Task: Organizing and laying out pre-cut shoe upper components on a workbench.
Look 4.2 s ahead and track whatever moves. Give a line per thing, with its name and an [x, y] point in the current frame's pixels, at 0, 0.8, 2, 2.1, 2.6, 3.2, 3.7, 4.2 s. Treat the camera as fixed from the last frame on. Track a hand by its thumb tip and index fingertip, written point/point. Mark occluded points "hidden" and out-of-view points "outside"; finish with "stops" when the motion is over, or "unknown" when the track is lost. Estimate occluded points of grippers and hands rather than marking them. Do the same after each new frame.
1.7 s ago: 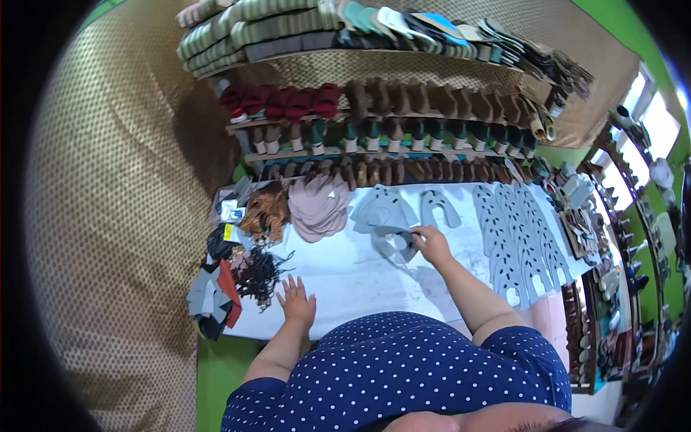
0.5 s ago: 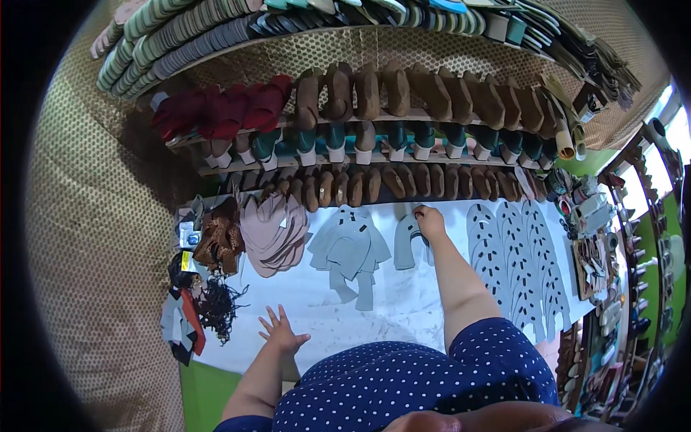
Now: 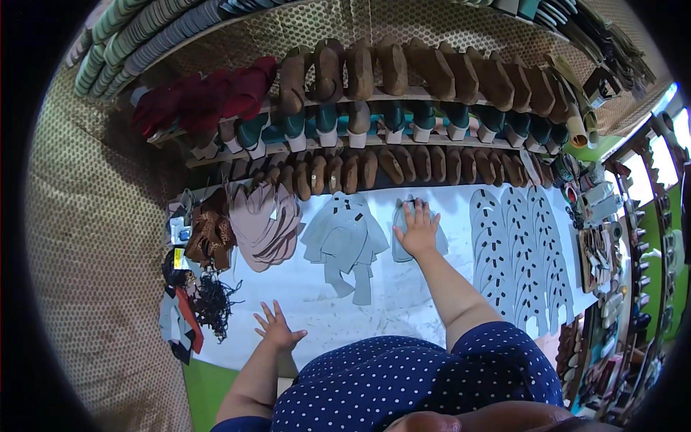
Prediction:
grey U-shaped shoe upper: hidden [351, 224] [332, 321] [328, 328] [310, 295] [272, 303] stops

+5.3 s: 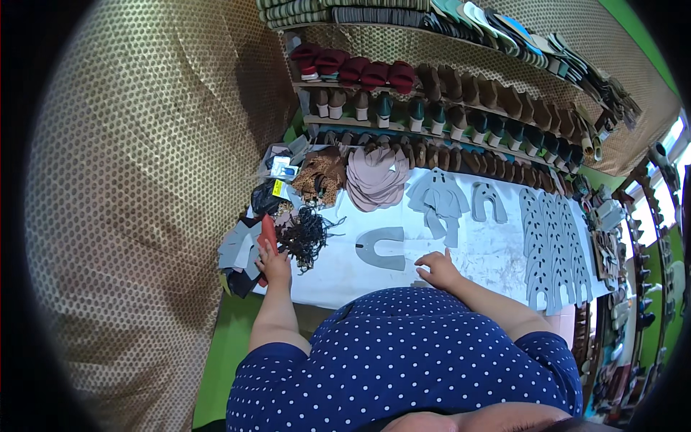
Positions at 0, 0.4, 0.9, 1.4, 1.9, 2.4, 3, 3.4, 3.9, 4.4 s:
small black strip: hidden hidden hidden hidden [358, 234] [372, 242] hidden hidden hidden hidden
left hand: [288, 259]/[287, 253] [297, 257]/[291, 247] [298, 250]/[297, 242] [276, 251]/[272, 250] [354, 239]/[352, 239] [366, 266]/[360, 245] [367, 265]/[359, 247] [368, 254]/[364, 255] [373, 246]/[372, 250] [372, 252]/[371, 250]
right hand: [419, 272]/[417, 266] [415, 269]/[414, 265] [406, 267]/[404, 263] [396, 262]/[394, 259] [362, 238]/[359, 239] [374, 246]/[374, 245] [379, 251]/[376, 247] [384, 260]/[374, 249] [386, 259]/[376, 246] [386, 250]/[380, 241]

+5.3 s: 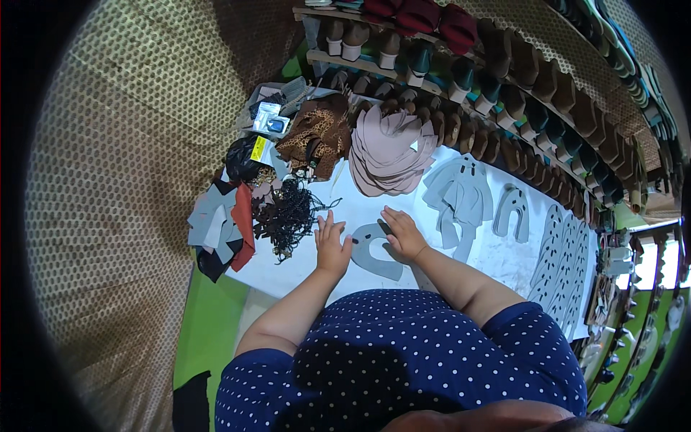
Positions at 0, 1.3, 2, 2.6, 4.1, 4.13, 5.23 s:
grey U-shaped shoe upper: [361, 244] [357, 243] [357, 243] [357, 243] [358, 241] [358, 241] [368, 260]
small black strip: hidden hidden [261, 211] [343, 257] [364, 253] [364, 252] hidden
left hand: [350, 239]/[347, 227] [265, 214]/[264, 207] [271, 209]/[268, 207] unknown
right hand: [385, 239]/[384, 212] [381, 238]/[384, 215] [383, 236]/[386, 213] [347, 259]/[353, 249] [369, 270]/[364, 252] [369, 269]/[364, 252] [371, 274]/[369, 255]

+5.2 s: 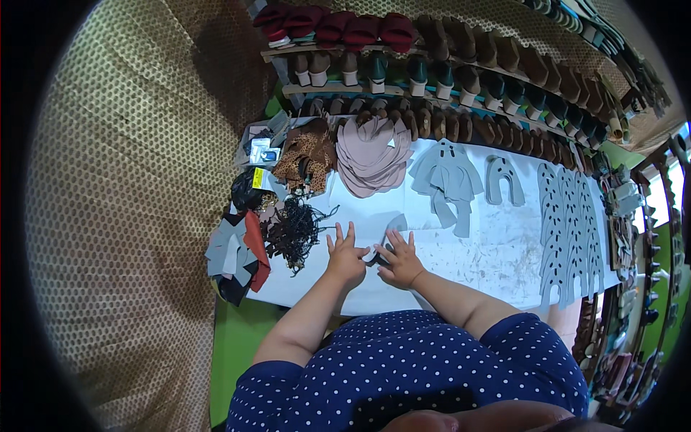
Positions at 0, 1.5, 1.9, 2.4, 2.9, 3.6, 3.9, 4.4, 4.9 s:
grey U-shaped shoe upper: [374, 254] [374, 259] [357, 237] [362, 238] [353, 237] stops
left hand: [365, 259]/[369, 253] [362, 261]/[367, 250] [354, 245]/[348, 248] [366, 251]/[363, 229] [305, 262]/[286, 238] [287, 266]/[268, 249] stops
right hand: [381, 269]/[375, 252] [384, 266]/[379, 241] [381, 266]/[380, 238] [381, 264]/[381, 242] [384, 261]/[385, 239] [386, 251]/[388, 228] [350, 228]/[360, 201] [349, 232]/[359, 204] [350, 243]/[355, 213]

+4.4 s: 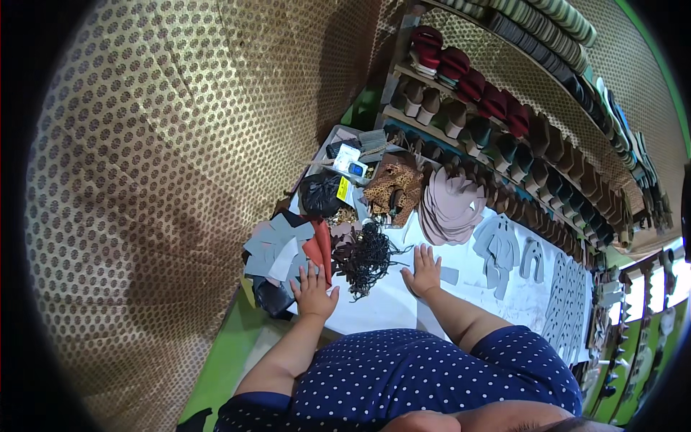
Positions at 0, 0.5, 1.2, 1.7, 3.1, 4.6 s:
right hand: [403, 270]/[418, 247] [401, 281]/[414, 254] [399, 287]/[410, 259] [400, 297]/[415, 267] [403, 274]/[420, 251] [407, 288]/[414, 262]

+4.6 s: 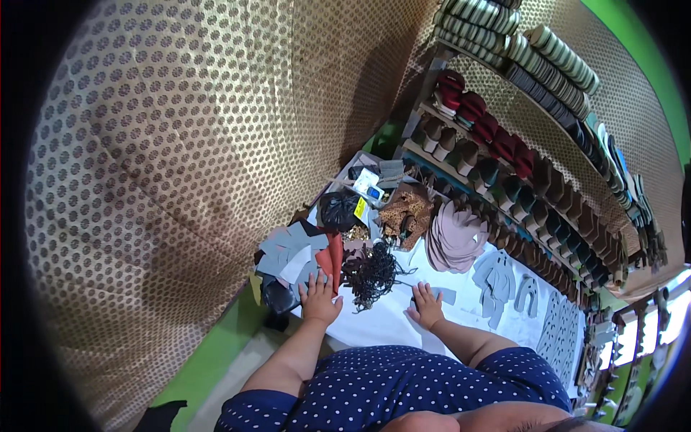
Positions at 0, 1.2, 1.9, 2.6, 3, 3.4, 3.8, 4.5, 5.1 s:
grey U-shaped shoe upper: [418, 301] [425, 309] [514, 318] [531, 297] [525, 284] stops
right hand: [406, 309]/[416, 285] [427, 300]/[428, 297] [512, 321]/[513, 318] [525, 304]/[525, 302] [523, 286]/[523, 285] [520, 284]/[525, 280] [508, 290]/[518, 279] [496, 277]/[507, 265] [488, 268]/[489, 267]

